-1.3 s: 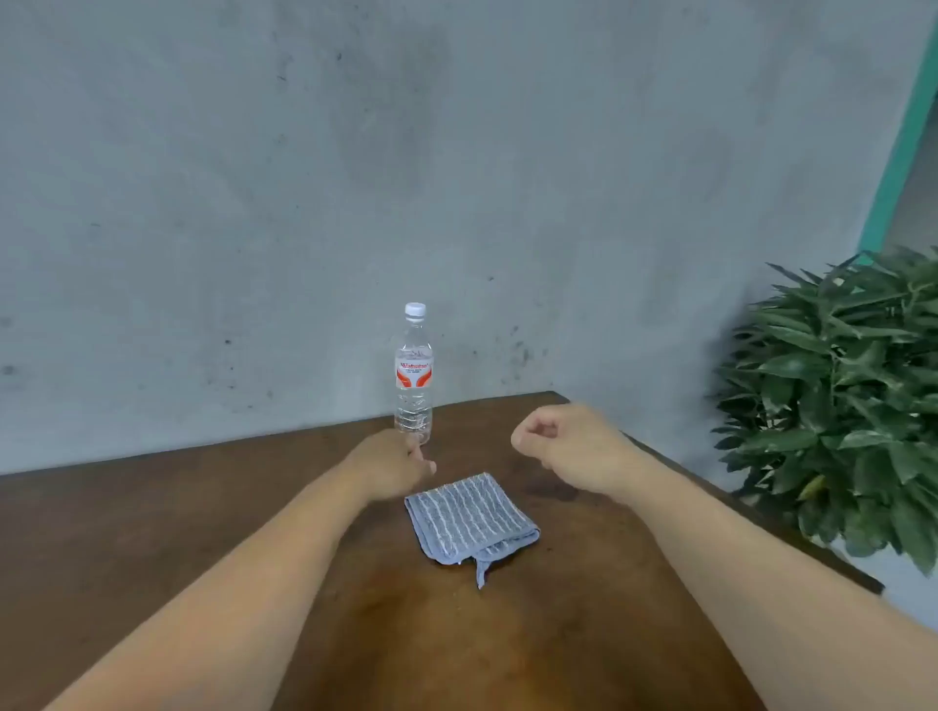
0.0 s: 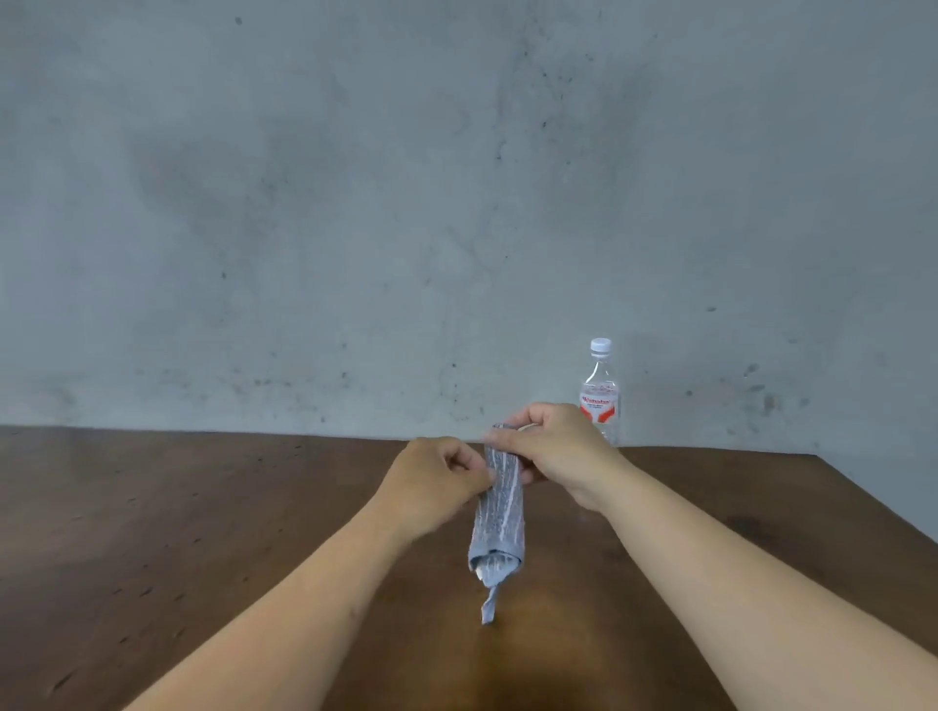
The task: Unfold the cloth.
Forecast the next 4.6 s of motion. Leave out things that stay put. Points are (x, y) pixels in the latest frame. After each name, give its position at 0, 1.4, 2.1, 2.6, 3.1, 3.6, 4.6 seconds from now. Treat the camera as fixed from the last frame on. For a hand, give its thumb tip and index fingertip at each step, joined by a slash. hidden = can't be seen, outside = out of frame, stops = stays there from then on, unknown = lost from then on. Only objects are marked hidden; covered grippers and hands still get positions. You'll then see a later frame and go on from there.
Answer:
blue-gray striped cloth: (498, 513) outside outside outside outside outside outside
left hand: (497, 474)/(483, 479) outside outside outside outside outside outside
right hand: (483, 436)/(496, 434) outside outside outside outside outside outside

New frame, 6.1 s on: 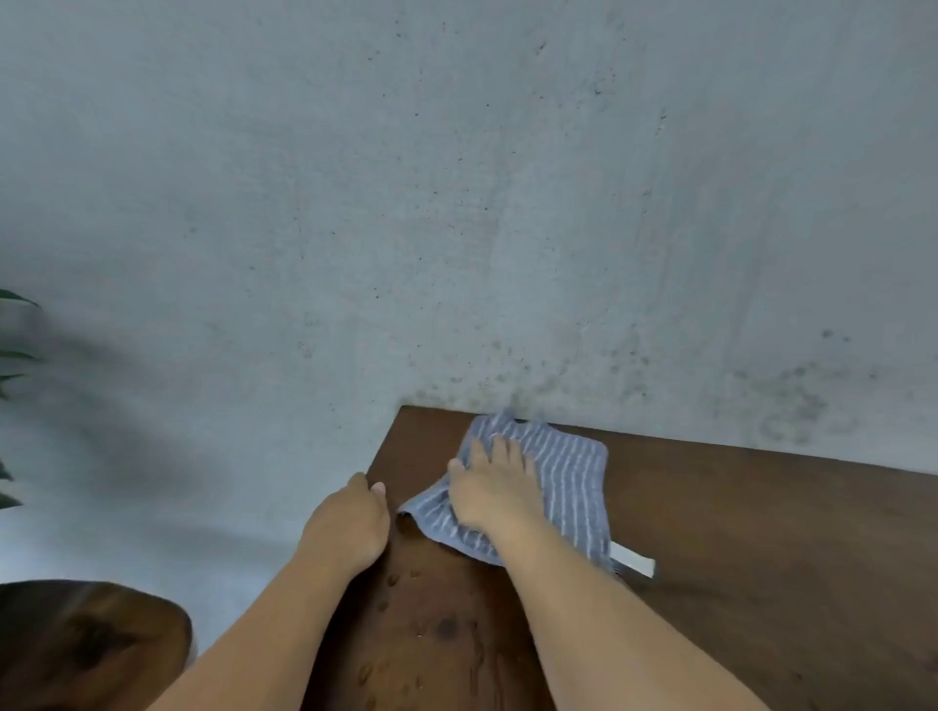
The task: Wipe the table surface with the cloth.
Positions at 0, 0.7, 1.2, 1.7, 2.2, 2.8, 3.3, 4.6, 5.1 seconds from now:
blue-gray striped cloth: (525, 491) (610, 501) (574, 493) (836, 544) outside (434, 647) outside (426, 673) outside
left hand: (374, 473)/(366, 483) (375, 474)/(367, 485) (354, 507)/(351, 522) (333, 537)/(338, 549) (274, 611)/(271, 679) (280, 652)/(293, 685) (283, 636)/(297, 655) (266, 637)/(284, 643) (258, 680)/(277, 705)
right hand: (462, 460)/(483, 431) (554, 460)/(575, 441) (545, 466)/(541, 435) (801, 514)/(784, 479) outside (333, 629)/(351, 562) outside (321, 654)/(342, 581) outside

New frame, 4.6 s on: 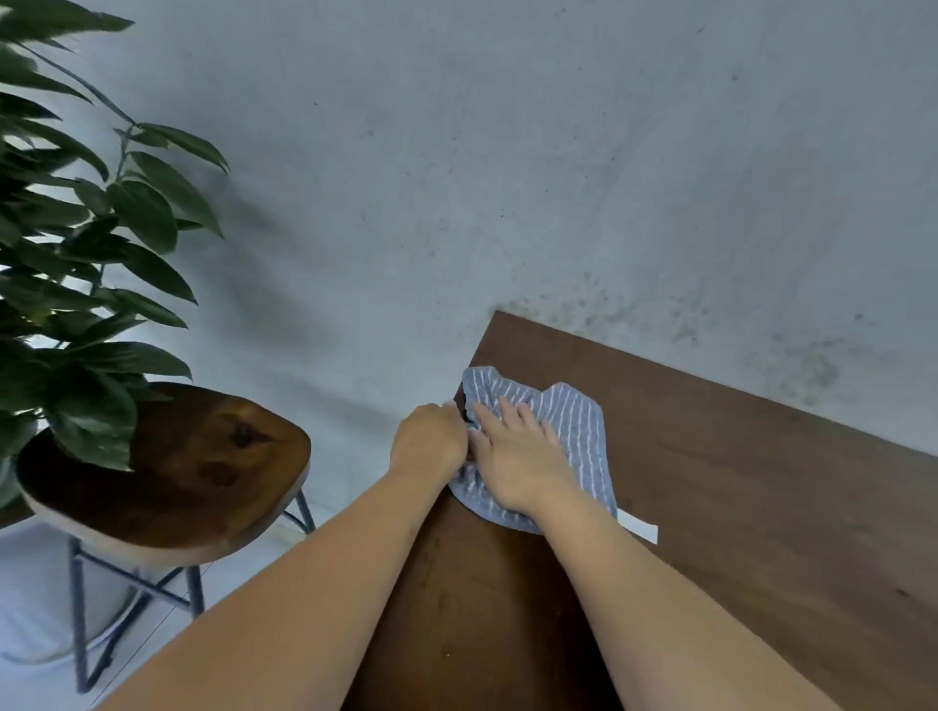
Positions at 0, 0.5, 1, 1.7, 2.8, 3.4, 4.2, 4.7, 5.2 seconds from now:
blue-gray striped cloth: (535, 452) (532, 591) outside outside outside (825, 458) outside outside outside
left hand: (440, 410)/(441, 422) (465, 410)/(464, 433) (615, 562)/(564, 502) (716, 576)/(666, 524) (837, 480)/(812, 466) (859, 496)/(842, 477) outside/(906, 469) stops
right hand: (477, 423)/(479, 395) (458, 588)/(462, 514) (932, 658)/(904, 601) outside outside/(885, 547) (820, 442)/(789, 420) outside outside/(929, 461) outside

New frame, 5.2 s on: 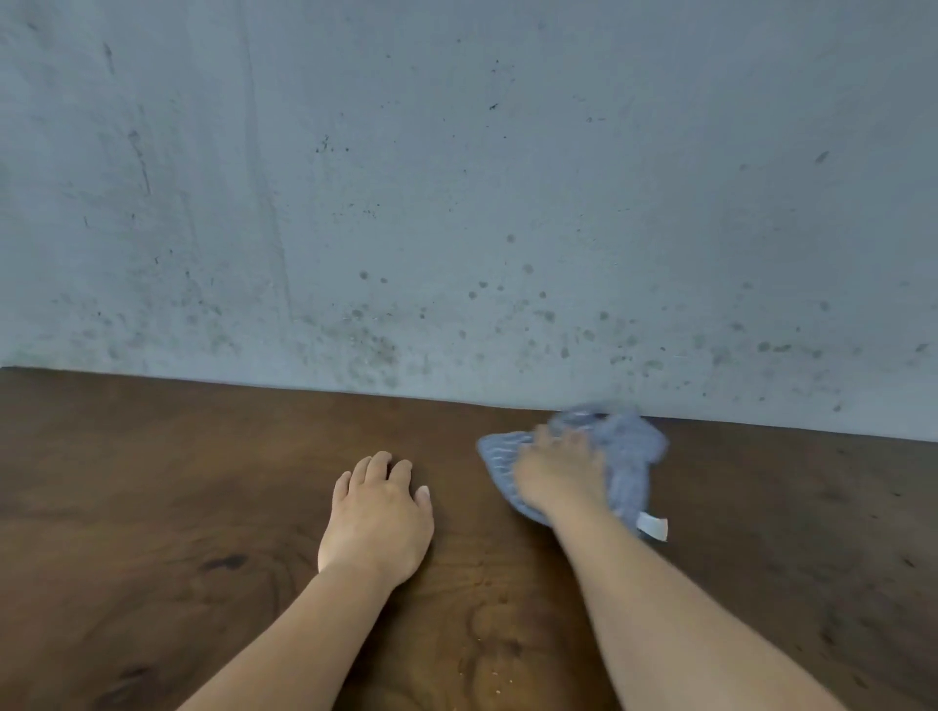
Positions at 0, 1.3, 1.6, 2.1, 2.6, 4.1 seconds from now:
blue-gray striped cloth: (579, 466) outside (714, 607) (682, 610) (498, 595) outside
left hand: (423, 475)/(406, 446) (359, 556)/(355, 521) (293, 618)/(291, 553) (289, 623)/(289, 556) (291, 619)/(293, 555) outside/(186, 638)
right hand: (536, 453)/(549, 429) outside (636, 562)/(653, 544) (656, 584)/(651, 545) (465, 570)/(484, 521) outside

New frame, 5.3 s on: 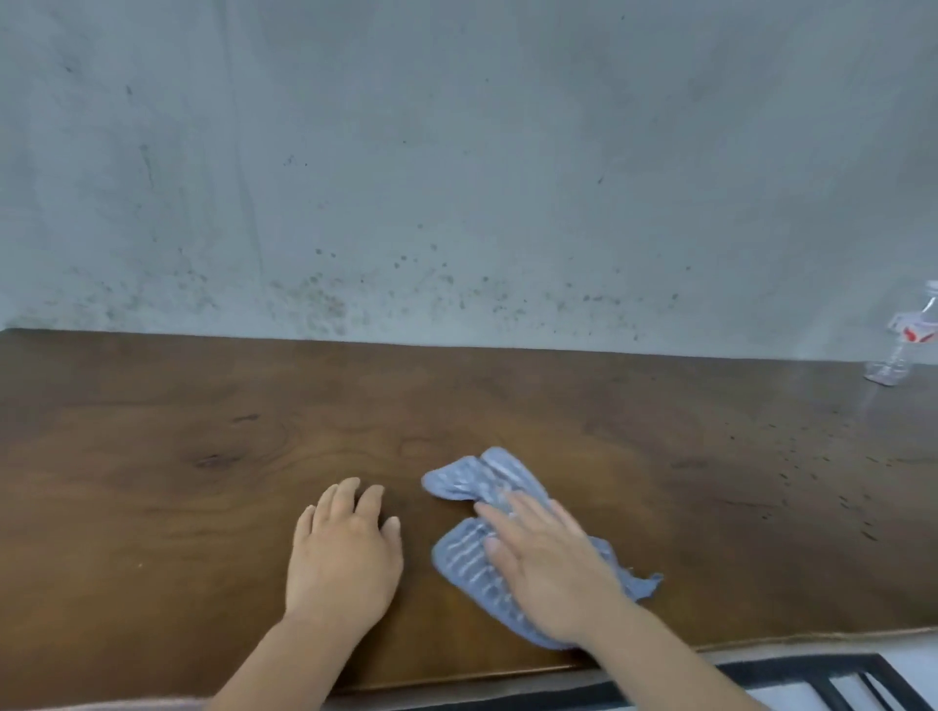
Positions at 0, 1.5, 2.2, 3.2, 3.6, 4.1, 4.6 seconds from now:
blue-gray striped cloth: (513, 545) (749, 476) (610, 383) (661, 384) (775, 380) (669, 389) (790, 374)
left hand: (396, 503)/(379, 467) (613, 405)/(601, 388) (619, 413)/(610, 408) (663, 384)/(639, 371) (663, 384)/(639, 372) (666, 388)/(649, 380) (706, 394)/(685, 383)
right hand: (489, 531)/(478, 494) (747, 466)/(686, 437) (600, 374)/(582, 364) (647, 374)/(633, 362) (766, 369)/(759, 366) (662, 382)/(642, 369) (787, 366)/(775, 360)

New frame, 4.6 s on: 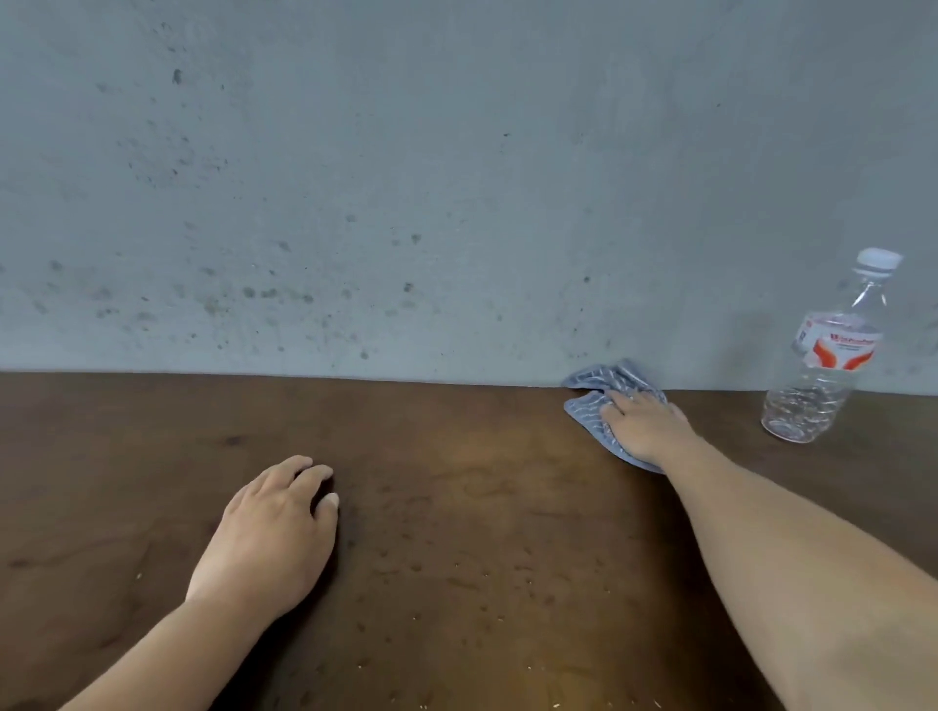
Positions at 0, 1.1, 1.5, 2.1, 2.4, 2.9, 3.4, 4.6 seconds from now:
blue-gray striped cloth: (623, 415) (242, 558) (632, 548) (272, 582) (689, 590) (399, 614) (71, 703) outside
left hand: (329, 480)/(328, 451) (67, 572)/(75, 519) (65, 572)/(74, 519) (69, 572)/(84, 521) (68, 580)/(78, 530) outside outside outside
right hand: (611, 404)/(610, 390) (154, 553)/(215, 497) (609, 525)/(615, 501) (233, 565)/(261, 514) (659, 567)/(664, 537) (324, 593)/(364, 526) outside/(62, 591) outside

